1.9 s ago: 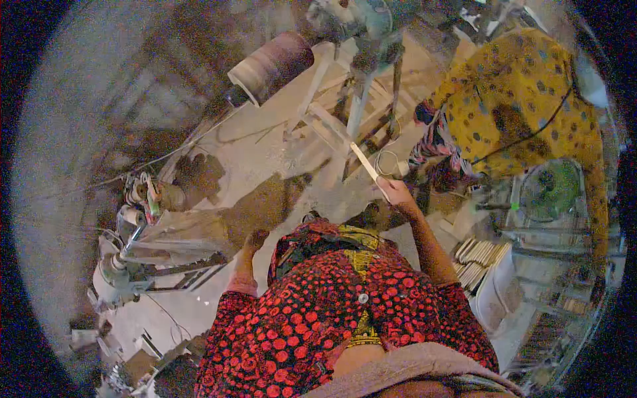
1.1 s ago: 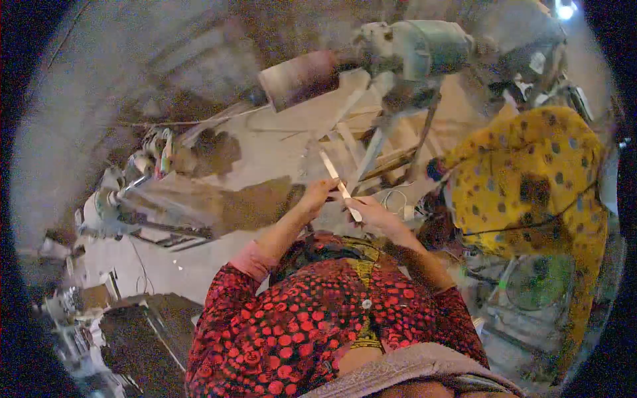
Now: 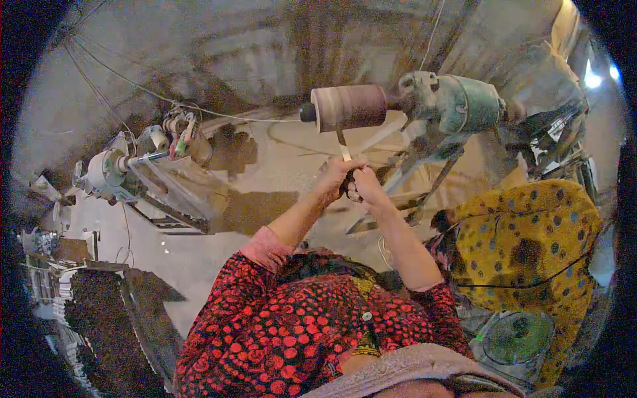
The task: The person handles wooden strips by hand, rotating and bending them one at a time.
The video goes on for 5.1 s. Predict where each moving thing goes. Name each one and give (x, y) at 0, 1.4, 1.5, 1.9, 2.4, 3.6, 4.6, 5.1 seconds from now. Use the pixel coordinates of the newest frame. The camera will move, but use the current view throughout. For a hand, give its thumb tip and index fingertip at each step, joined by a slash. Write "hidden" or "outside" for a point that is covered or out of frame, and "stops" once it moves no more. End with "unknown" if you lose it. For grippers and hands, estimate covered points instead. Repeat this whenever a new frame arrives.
thin pale wooden strip: (345, 153) (351, 174) (351, 173) (350, 158) (351, 161) (358, 185) (351, 163) (353, 177)
left hand: (362, 161)/(364, 170) (372, 202)/(371, 200) (371, 199)/(370, 198) (367, 176)/(368, 176) (369, 183)/(369, 182) (382, 224)/(379, 220) (369, 185)/(367, 182) (374, 207)/(371, 202)
right hand: (353, 172)/(351, 174) (361, 208)/(358, 212) (360, 207)/(357, 209) (356, 182)/(354, 185) (359, 189)/(358, 194) (368, 229)/(362, 231) (358, 187)/(355, 188) (361, 207)/(356, 212)

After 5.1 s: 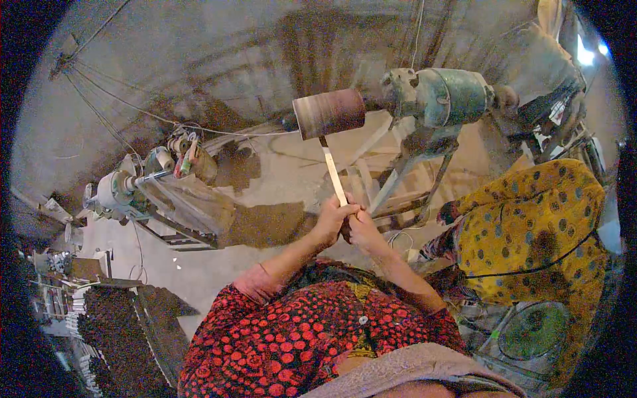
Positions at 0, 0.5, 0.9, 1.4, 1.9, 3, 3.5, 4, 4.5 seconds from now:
thin pale wooden strip: (335, 180) (327, 186) (318, 161) (321, 173) (325, 182) (322, 182) (333, 201) (311, 162) (315, 167)
left hand: (358, 206)/(355, 203) (345, 198)/(348, 202) (329, 164)/(334, 170) (333, 180)/(339, 185) (339, 195)/(343, 200) (336, 190)/(341, 194) (339, 208)/(353, 210) (321, 160)/(325, 174) (324, 171)/(332, 179)
right hand: (346, 209)/(342, 214) (339, 213)/(335, 217) (329, 188)/(324, 192) (332, 207)/(329, 212) (338, 226)/(331, 222) (333, 216)/(333, 221) (353, 230)/(349, 239) (322, 172)/(321, 180) (328, 184)/(323, 193)

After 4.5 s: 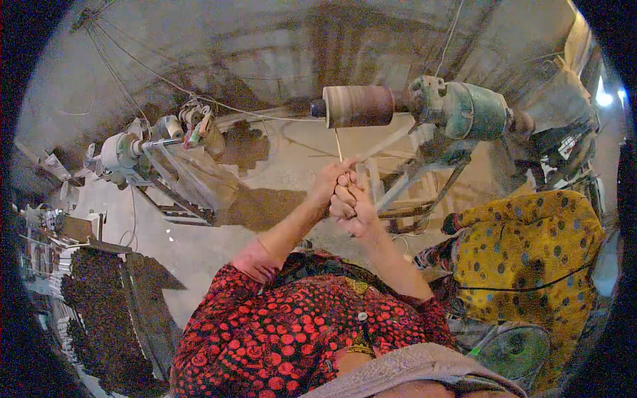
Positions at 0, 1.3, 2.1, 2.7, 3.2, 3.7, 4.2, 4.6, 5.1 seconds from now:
thin pale wooden strip: (340, 157) (360, 201) (338, 143) (340, 156) (350, 173) (351, 181) (344, 150) (343, 160) (348, 171)
left hand: (349, 162)/(355, 172) (373, 214)/(375, 217) (350, 152)/(351, 149) (353, 170)/(352, 164) (367, 190)/(365, 183) (367, 206)/(366, 198) (352, 156)/(356, 159) (352, 169)/(356, 173) (358, 184)/(362, 185)
right hand: (352, 176)/(347, 184) (370, 235)/(368, 245) (341, 157)/(340, 166) (345, 175)/(340, 181) (356, 197)/(346, 199) (357, 212)/(348, 217) (348, 183)/(343, 192) (347, 200)/(340, 205) (349, 230)/(346, 222)

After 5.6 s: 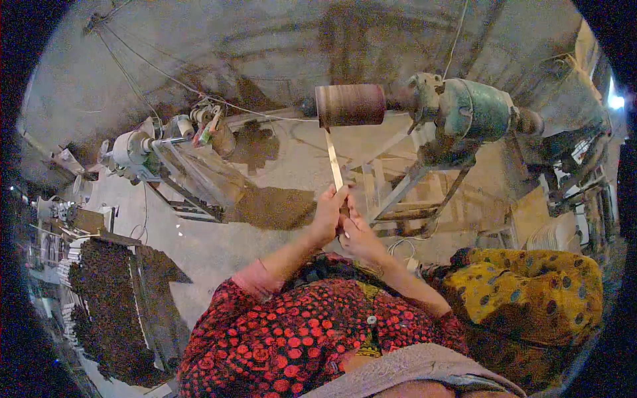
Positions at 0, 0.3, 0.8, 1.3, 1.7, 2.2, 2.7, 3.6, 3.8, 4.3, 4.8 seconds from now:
thin pale wooden strip: (336, 176) (333, 153) (335, 169) (339, 186) (341, 179) (329, 141) (332, 158) (337, 170) (336, 171) (340, 185) (332, 154)
left hand: (347, 186)/(349, 189) (341, 158)/(344, 161) (344, 182)/(347, 182) (351, 205)/(356, 202) (345, 182)/(351, 184) (334, 148)/(336, 161) (336, 166)/(345, 165) (344, 183)/(348, 187) (342, 183)/(348, 183) (349, 208)/(357, 203) (333, 161)/(343, 160)
right hand: (341, 223)/(337, 222) (335, 187)/(334, 200) (339, 212)/(333, 214) (347, 236)/(343, 247) (353, 202)/(345, 208) (337, 157)/(333, 161) (343, 184)/(338, 190) (349, 200)/(347, 209) (348, 201)/(344, 211) (354, 226)/(350, 238) (334, 179)/(325, 184)

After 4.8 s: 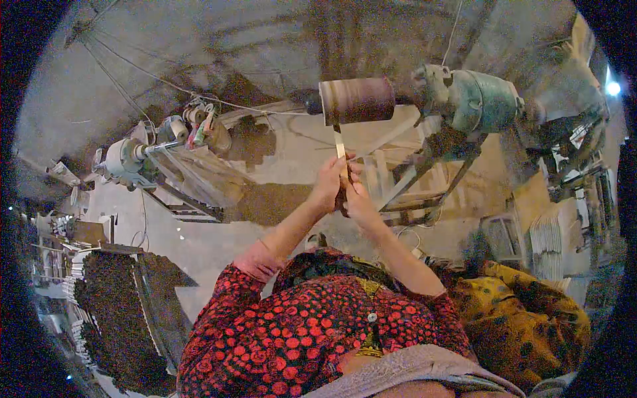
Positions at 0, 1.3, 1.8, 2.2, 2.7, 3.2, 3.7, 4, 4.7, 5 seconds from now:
thin pale wooden strip: (341, 153) (345, 174) (343, 143) (345, 157) (352, 178) (355, 179) (354, 177) (354, 177) (350, 177) (350, 183)
left hand: (343, 161)/(353, 159) (355, 196)/(364, 194) (341, 146)/(349, 153) (347, 163)/(352, 175) (358, 198)/(367, 210) (362, 195)/(372, 209) (361, 195)/(372, 204) (362, 198)/(373, 206) (360, 190)/(356, 194) (362, 204)/(358, 209)
right hand: (346, 179)/(336, 184) (356, 225)/(351, 222) (348, 171)/(353, 176) (356, 193)/(357, 191) (372, 231)/(372, 223) (371, 228)/(372, 208) (370, 225)/(366, 236) (370, 228)/(364, 241) (358, 222)/(349, 231) (360, 235)/(351, 244)

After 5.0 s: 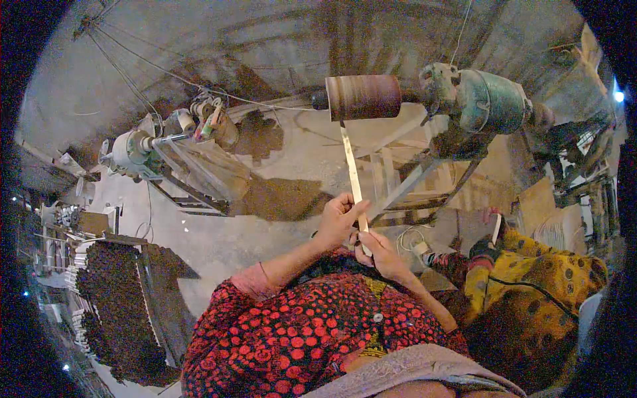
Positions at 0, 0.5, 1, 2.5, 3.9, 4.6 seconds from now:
thin pale wooden strip: (354, 181) (347, 148) (349, 159) (349, 161) (345, 142) (348, 164)
left hand: (366, 202)/(362, 207) (356, 155)/(353, 160) (358, 169)/(357, 174) (356, 168)/(364, 171) (356, 144)/(357, 140) (359, 177)/(361, 169)
right hand: (363, 233)/(354, 243) (351, 180)/(345, 189) (354, 201)/(348, 211) (362, 184)/(359, 195) (351, 157)/(345, 166) (354, 189)/(346, 197)

